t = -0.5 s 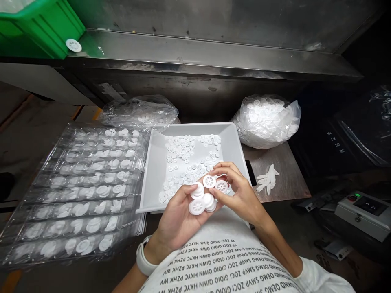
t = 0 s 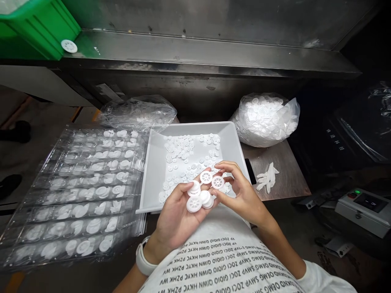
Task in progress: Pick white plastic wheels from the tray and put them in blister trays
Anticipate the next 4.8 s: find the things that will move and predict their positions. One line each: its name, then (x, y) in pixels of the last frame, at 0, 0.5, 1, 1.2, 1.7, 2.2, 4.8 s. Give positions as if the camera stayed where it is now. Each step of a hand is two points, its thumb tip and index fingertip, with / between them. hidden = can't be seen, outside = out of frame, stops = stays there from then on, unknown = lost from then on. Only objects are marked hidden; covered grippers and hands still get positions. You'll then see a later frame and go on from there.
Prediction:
single white plastic wheel: (218, 182) (217, 182) (217, 182) (217, 183) (217, 183) (242, 176) (216, 180)
right hand: (214, 193)/(214, 170) (214, 191)/(214, 178) (212, 191)/(213, 177) (213, 191)/(214, 177) (213, 192)/(214, 178) (243, 168)/(238, 171) unknown

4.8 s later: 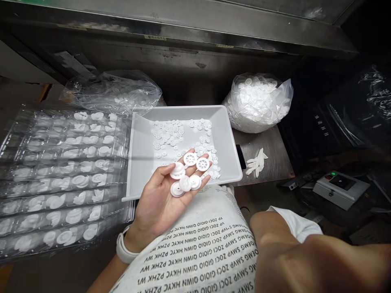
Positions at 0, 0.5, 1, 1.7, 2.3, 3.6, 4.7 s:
handful of white plastic wheels: (186, 176) (182, 179) (157, 169) (160, 156) (179, 160) (182, 165) (181, 164)
single white plastic wheel: (203, 164) (200, 166) (232, 127) (272, 77) hidden hidden hidden
left hand: (180, 164)/(192, 152) (175, 166)/(186, 153) (151, 158)/(164, 145) (152, 146)/(166, 132) (176, 146)/(187, 135) (180, 156)/(183, 141) (175, 156)/(182, 139)

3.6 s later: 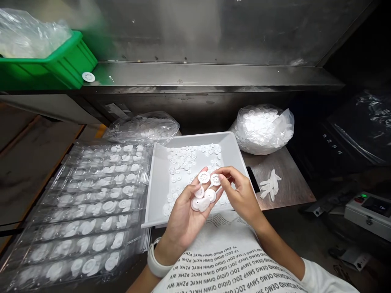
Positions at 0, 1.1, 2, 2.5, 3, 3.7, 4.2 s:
left hand: (204, 183)/(203, 168) (200, 183)/(203, 167) (200, 182)/(204, 168) (202, 183)/(203, 168) (200, 183)/(200, 168) (200, 186)/(201, 164) (198, 189)/(205, 165)
right hand: (220, 176)/(215, 175) (215, 203)/(209, 191) (225, 194)/(218, 190) (224, 200)/(218, 194) (223, 198)/(223, 189) (217, 205)/(213, 203) (216, 209)/(209, 207)

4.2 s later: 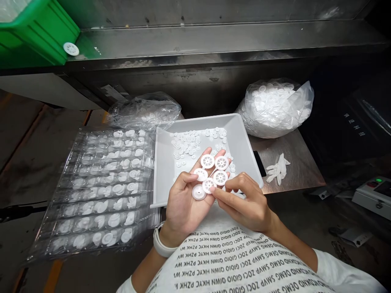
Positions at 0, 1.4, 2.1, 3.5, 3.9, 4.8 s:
right hand: (220, 193)/(212, 191) (205, 192)/(201, 187) (207, 183)/(203, 180) (211, 192)/(209, 191) (214, 190)/(213, 189) (224, 185)/(220, 180)

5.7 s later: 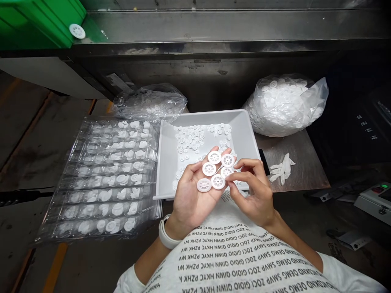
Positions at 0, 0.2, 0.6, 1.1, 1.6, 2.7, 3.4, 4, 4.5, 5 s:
handful of white plastic wheels: (216, 171) (216, 170) (216, 170) (231, 150) (226, 161) (212, 166) hidden hidden hidden hidden
left hand: (206, 160)/(214, 147) (206, 160)/(214, 147) (205, 159)/(215, 146) (233, 152)/(233, 125) (213, 148)/(209, 132) (206, 156)/(210, 159) (95, 160)/(102, 161) (91, 159)/(89, 160) (89, 155)/(87, 156) (97, 169)/(92, 167)
right hand: (232, 182)/(227, 181) (231, 182)/(227, 180) (231, 182)/(229, 177) (240, 137)/(222, 125) (244, 142)/(224, 126) (211, 167)/(205, 151) (226, 173)/(227, 167) (227, 173)/(226, 168) (223, 172)/(222, 170) (220, 173)/(222, 173)

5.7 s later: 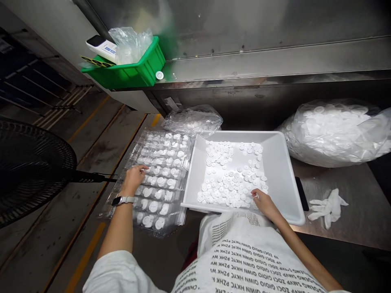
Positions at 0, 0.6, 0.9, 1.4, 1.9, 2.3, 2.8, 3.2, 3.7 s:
left hand: (150, 170)/(147, 168) (150, 165)/(151, 163) (166, 167)/(170, 163) (206, 184)/(209, 180) (225, 180)/(230, 181) (232, 172)/(237, 163) (229, 173)/(234, 164) (233, 180)/(239, 166) (232, 181)/(240, 168)
right hand: (250, 194)/(251, 193) (234, 198)/(233, 194) (230, 204)/(230, 202) (227, 203)/(228, 201) (230, 183)/(229, 184) (237, 182)/(230, 173) (248, 181)/(240, 173) (250, 187)/(243, 182) (256, 187)/(253, 184)

